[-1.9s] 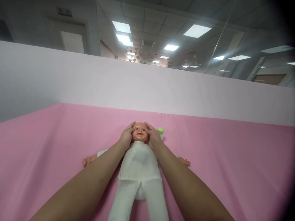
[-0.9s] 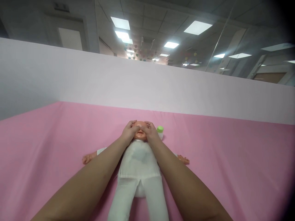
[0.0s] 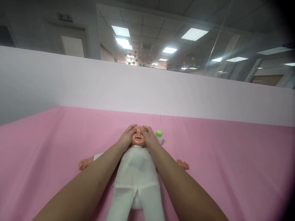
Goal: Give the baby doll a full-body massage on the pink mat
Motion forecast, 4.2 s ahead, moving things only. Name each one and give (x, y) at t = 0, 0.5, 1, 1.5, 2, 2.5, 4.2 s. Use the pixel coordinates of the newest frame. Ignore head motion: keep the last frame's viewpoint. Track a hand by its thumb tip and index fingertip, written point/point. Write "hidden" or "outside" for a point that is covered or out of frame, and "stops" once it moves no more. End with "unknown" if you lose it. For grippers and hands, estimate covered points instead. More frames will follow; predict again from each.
baby doll in white outfit: (137, 174) (138, 176) (138, 174) (138, 175) (137, 169) stops
left hand: (137, 128)/(137, 125) (140, 130)/(137, 125) (137, 131)/(137, 125) (137, 129)/(137, 126) (138, 134)/(133, 124) (135, 132)/(131, 124) (133, 128)/(131, 125)
right hand: (141, 128)/(143, 126) (140, 131)/(143, 126) (143, 132)/(144, 125) (143, 130)/(142, 125) (138, 135)/(146, 125) (141, 132)/(145, 125) (147, 129)/(144, 128)

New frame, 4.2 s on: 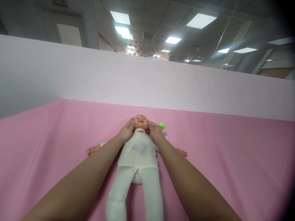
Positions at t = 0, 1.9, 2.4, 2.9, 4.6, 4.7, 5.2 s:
baby doll in white outfit: (139, 157) (138, 156) (138, 155) (139, 155) (140, 163) stops
left hand: (134, 120)/(132, 117) (140, 125)/(138, 121) (140, 124)/(138, 121) (135, 119)/(138, 121) (155, 114)/(158, 120) (152, 116)/(155, 121) (138, 110)/(150, 115)
right hand: (149, 121)/(145, 120) (142, 125)/(146, 121) (146, 122)/(146, 122) (145, 124)/(146, 122) (157, 135)/(158, 122) (156, 135)/(158, 122) (140, 150)/(141, 125)

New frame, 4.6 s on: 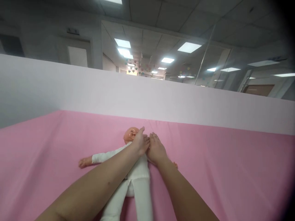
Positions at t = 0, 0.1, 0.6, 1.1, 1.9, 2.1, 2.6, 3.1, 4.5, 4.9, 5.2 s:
left hand: (146, 127)/(150, 133) (144, 129)/(148, 134) (131, 124)/(142, 128) (137, 129)/(149, 135) (137, 129)/(148, 134) (135, 129)/(143, 134) (136, 130)/(146, 133) (127, 126)/(135, 129) (128, 127)/(136, 129) (130, 128)/(141, 131) (130, 128)/(140, 132)
right hand: (150, 147)/(151, 135) (149, 148)/(151, 135) (130, 162)/(132, 137) (124, 169)/(134, 141) (125, 166)/(133, 140) (129, 160)/(134, 139) (124, 164)/(133, 139) (121, 173)/(126, 146) (126, 166)/(129, 144) (124, 171)/(130, 144) (127, 163)/(131, 142)

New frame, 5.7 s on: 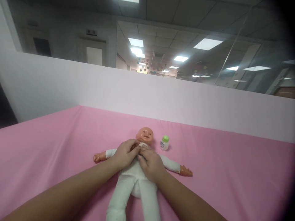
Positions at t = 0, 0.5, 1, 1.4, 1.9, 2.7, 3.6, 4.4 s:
baby doll in white outfit: (137, 169) (140, 160) (142, 165) (143, 168) (141, 168) (143, 166) stops
left hand: (140, 146)/(142, 145) (134, 150)/(138, 144) (139, 160)/(142, 147) (146, 187)/(157, 165) (137, 149)/(142, 145) (137, 152)/(140, 145) (138, 155)/(140, 144) (138, 157)/(139, 144)
right hand: (139, 157)/(136, 151) (134, 205)/(125, 183) (150, 162)/(146, 148) (154, 156)/(149, 146) (151, 165)/(144, 155) (154, 157)/(149, 148) (155, 163)/(148, 153) (154, 155)/(150, 146)

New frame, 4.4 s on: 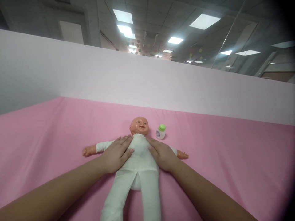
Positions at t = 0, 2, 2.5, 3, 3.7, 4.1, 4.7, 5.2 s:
baby doll in white outfit: (139, 161) (137, 160) (138, 154) (138, 153) (138, 153) stops
left hand: (133, 150)/(133, 136) (118, 146)/(124, 141) (110, 135)/(104, 128) (110, 129)/(106, 124) (107, 127)/(105, 129) (106, 126)/(105, 131) (107, 129)/(107, 128) (107, 128)/(107, 126)
right hand: (150, 146)/(145, 137) (160, 151)/(156, 152) (169, 148)/(176, 146) (173, 135)/(172, 133) (172, 134)/(172, 135) (174, 134)/(175, 140) (172, 141)/(175, 141) (174, 138)/(171, 137)

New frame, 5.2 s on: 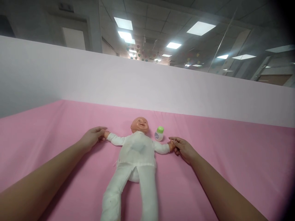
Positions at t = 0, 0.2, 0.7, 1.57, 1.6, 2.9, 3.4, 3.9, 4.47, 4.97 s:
left hand: (106, 129)/(107, 128) (107, 131)/(107, 129) (106, 129)/(107, 130) (106, 130)/(108, 130) (106, 130)/(108, 130) (108, 132)/(108, 128) (108, 129)/(108, 130) (107, 132)/(109, 127) (107, 130)/(109, 129) (112, 135)/(114, 132)
right hand: (172, 140)/(169, 138) (171, 146)/(170, 142) (172, 138)/(169, 141) (172, 138)/(171, 144) (172, 138)/(170, 143) (171, 143)/(169, 139) (168, 142)/(171, 145) (172, 143)/(170, 140) (170, 139)/(172, 146) (171, 139)/(168, 138)

